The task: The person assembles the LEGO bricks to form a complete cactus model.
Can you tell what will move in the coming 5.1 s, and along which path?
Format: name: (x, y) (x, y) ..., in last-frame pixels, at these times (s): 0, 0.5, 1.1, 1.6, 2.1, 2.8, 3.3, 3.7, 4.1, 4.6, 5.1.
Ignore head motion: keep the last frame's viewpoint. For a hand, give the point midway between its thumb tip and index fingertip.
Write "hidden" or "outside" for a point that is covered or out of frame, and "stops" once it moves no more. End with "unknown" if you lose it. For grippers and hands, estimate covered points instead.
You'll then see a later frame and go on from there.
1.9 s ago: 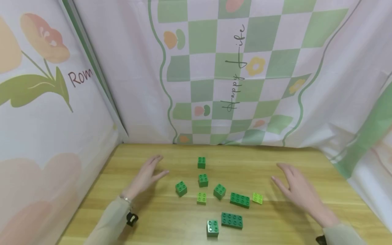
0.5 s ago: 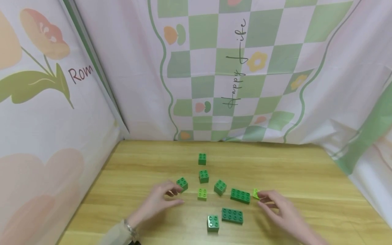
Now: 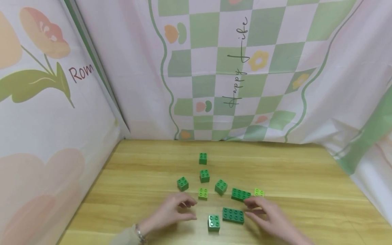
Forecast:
dark green rectangular brick: (233, 215) (233, 215) (233, 215) (233, 214) (233, 214) (233, 211) (233, 209) (232, 208) (231, 208) (230, 210) (226, 211)
left hand: (204, 212) (215, 219) (222, 223) (221, 222) stops
right hand: (252, 209) (245, 214) (241, 213) (238, 214) (239, 215) (241, 210) (241, 209) (239, 209) (237, 208) (238, 210) (236, 212)

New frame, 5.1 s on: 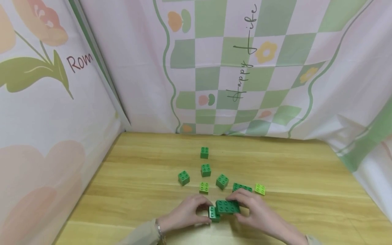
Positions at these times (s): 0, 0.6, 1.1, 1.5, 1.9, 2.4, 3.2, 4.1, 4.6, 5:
dark green rectangular brick: (227, 207) (222, 206) (219, 207) (218, 208) (216, 210) (212, 210) (210, 210) stops
right hand: (237, 208) (231, 207) (229, 208) (228, 208) (227, 210) (225, 210) stops

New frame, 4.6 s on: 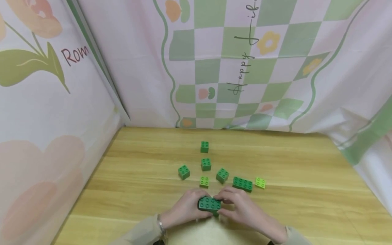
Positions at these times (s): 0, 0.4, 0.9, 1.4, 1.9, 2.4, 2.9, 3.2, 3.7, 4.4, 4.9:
lime green square brick: (204, 182) (204, 182) (204, 182) (204, 182) (204, 182) (204, 182) (205, 182) (205, 184) (204, 188) (206, 199) (206, 201)
left hand: (220, 208) (220, 208) (220, 209) (209, 198) (210, 184) (212, 182) (213, 182) (213, 184) (211, 188) (213, 200) (214, 201)

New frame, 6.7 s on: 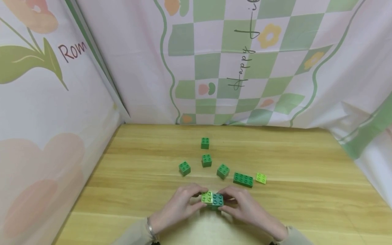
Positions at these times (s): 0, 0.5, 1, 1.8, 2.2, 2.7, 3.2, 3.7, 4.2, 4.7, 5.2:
right hand: (226, 203) (226, 204) (227, 205) (227, 205) (226, 205) (233, 198) (252, 178) stops

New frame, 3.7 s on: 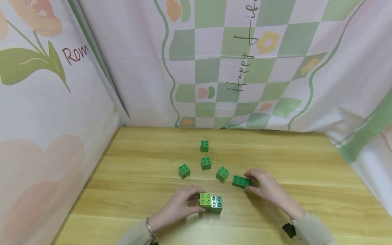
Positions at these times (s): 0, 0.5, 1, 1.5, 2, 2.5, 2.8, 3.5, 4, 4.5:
green square brick: (216, 211) (216, 210) (216, 211) (216, 210) (217, 210) (221, 210) stops
dark green rectangular brick: (216, 203) (217, 203) (216, 203) (217, 202) (218, 202) (221, 202) (224, 202) stops
lime green square brick: (206, 199) (206, 200) (207, 199) (206, 199) (208, 200) (211, 199) (214, 199) (216, 204) stops
green rectangular brick: (241, 182) (241, 181) (242, 182) (241, 180) (232, 180) (225, 184) (221, 187) (213, 195) stops
left hand: (214, 203) (215, 203) (214, 204) (213, 203) (214, 202) (217, 201) (220, 200) (219, 196) stops
right hand: (253, 183) (254, 183) (254, 183) (254, 180) (245, 180) (239, 185) (234, 188) (226, 194) (226, 197) (232, 201)

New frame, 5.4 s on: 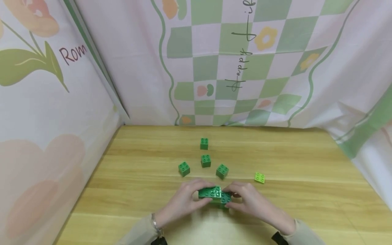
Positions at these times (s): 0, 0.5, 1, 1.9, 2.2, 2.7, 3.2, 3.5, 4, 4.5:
green square brick: (184, 169) (184, 169) (184, 169) (184, 169) (184, 169) (184, 168) (184, 168) (185, 169) (190, 170) (196, 173)
left hand: (222, 194) (223, 193) (224, 194) (215, 184) (197, 169) (194, 166) (195, 167) (195, 167) (201, 168) (208, 171)

